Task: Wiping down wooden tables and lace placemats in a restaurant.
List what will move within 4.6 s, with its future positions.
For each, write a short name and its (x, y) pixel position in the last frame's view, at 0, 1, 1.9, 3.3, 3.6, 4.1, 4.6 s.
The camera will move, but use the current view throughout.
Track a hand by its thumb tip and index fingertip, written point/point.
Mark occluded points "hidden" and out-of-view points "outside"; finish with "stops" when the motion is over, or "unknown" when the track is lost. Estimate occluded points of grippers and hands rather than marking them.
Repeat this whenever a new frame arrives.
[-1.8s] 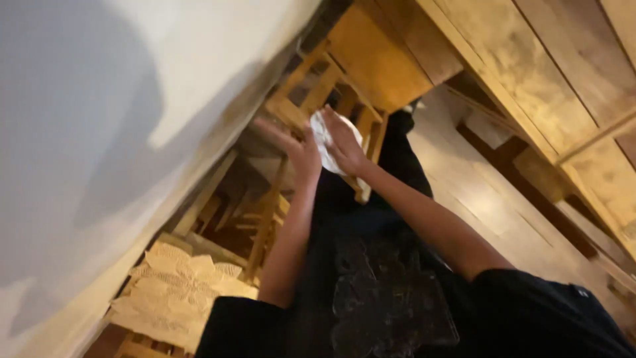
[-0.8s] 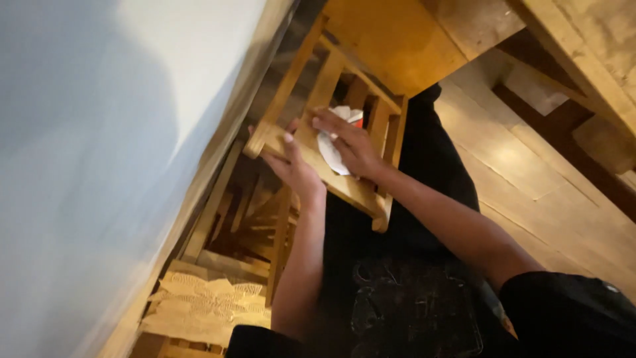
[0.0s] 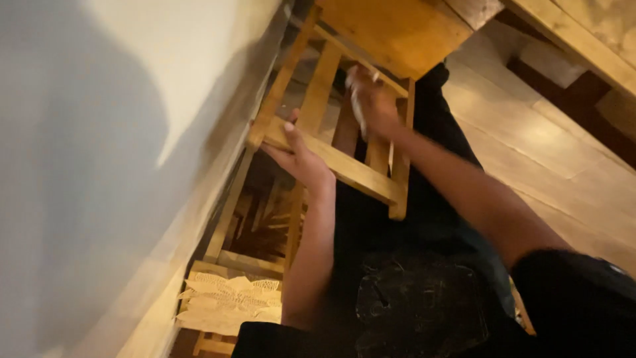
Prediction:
white and orange cleaning cloth: (358, 99) (525, 180) outside outside outside outside outside
wooden slat-back chair: (353, 80) outside (392, 44) stops
left hand: (287, 127)/(257, 125) outside outside outside outside outside outside
right hand: (362, 93)/(355, 77) (509, 183)/(516, 177) outside outside outside outside outside

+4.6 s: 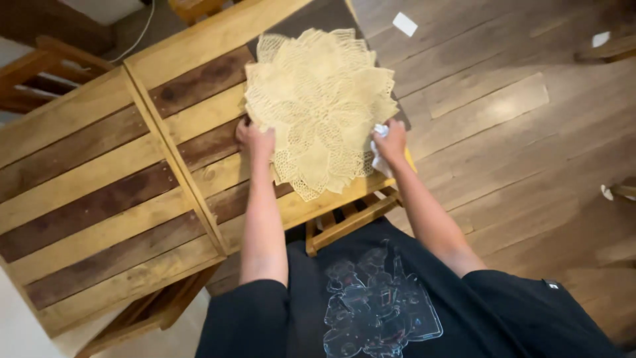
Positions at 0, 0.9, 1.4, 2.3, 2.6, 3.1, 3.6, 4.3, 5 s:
white and orange cleaning cloth: (381, 150) (358, 167) (309, 195) (155, 258) (189, 249) (301, 173) (342, 182) (278, 223) (195, 269)
stack of cream lace placemats: (320, 111) (289, 163) (234, 192) (61, 274) (67, 271) stops
dark rectangular placemat: (323, 25) (323, 25) (323, 25) (323, 25) (323, 25) (323, 25) (288, 127) (220, 169) (151, 222)
left hand: (273, 126)/(259, 116) (257, 196)/(253, 188) (211, 226)/(212, 216) (142, 281)/(145, 281) (167, 286)/(169, 293) (257, 197)/(247, 192) (291, 173)/(274, 173) (228, 222)/(219, 219) (162, 274)/(167, 265)
right hand: (373, 132)/(384, 127) (339, 153)/(345, 149) (285, 181)/(292, 172) (144, 247)/(128, 241) (174, 240)/(165, 234) (286, 154)/(286, 129) (330, 170)/(330, 143) (261, 217)/(241, 198) (171, 261)/(154, 243)

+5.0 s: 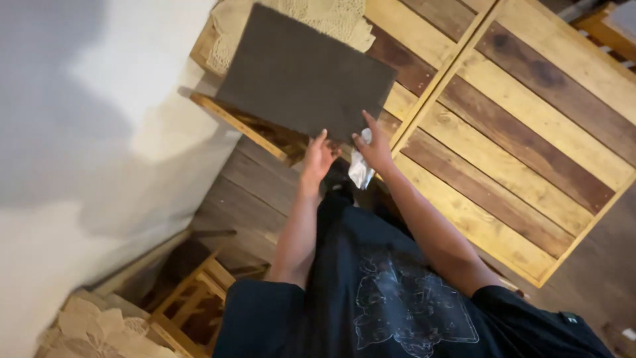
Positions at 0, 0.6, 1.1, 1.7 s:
white and orange cleaning cloth: (361, 164) (384, 195) (404, 242) (324, 271)
dark rectangular placemat: (306, 75) (292, 83) stops
left hand: (324, 131)/(325, 129) (352, 179)/(348, 168) (403, 233)/(408, 223) (326, 280)/(313, 264)
right hand: (355, 137)/(366, 110) (381, 170)/(384, 152) (404, 218)/(401, 208) (351, 256)/(344, 241)

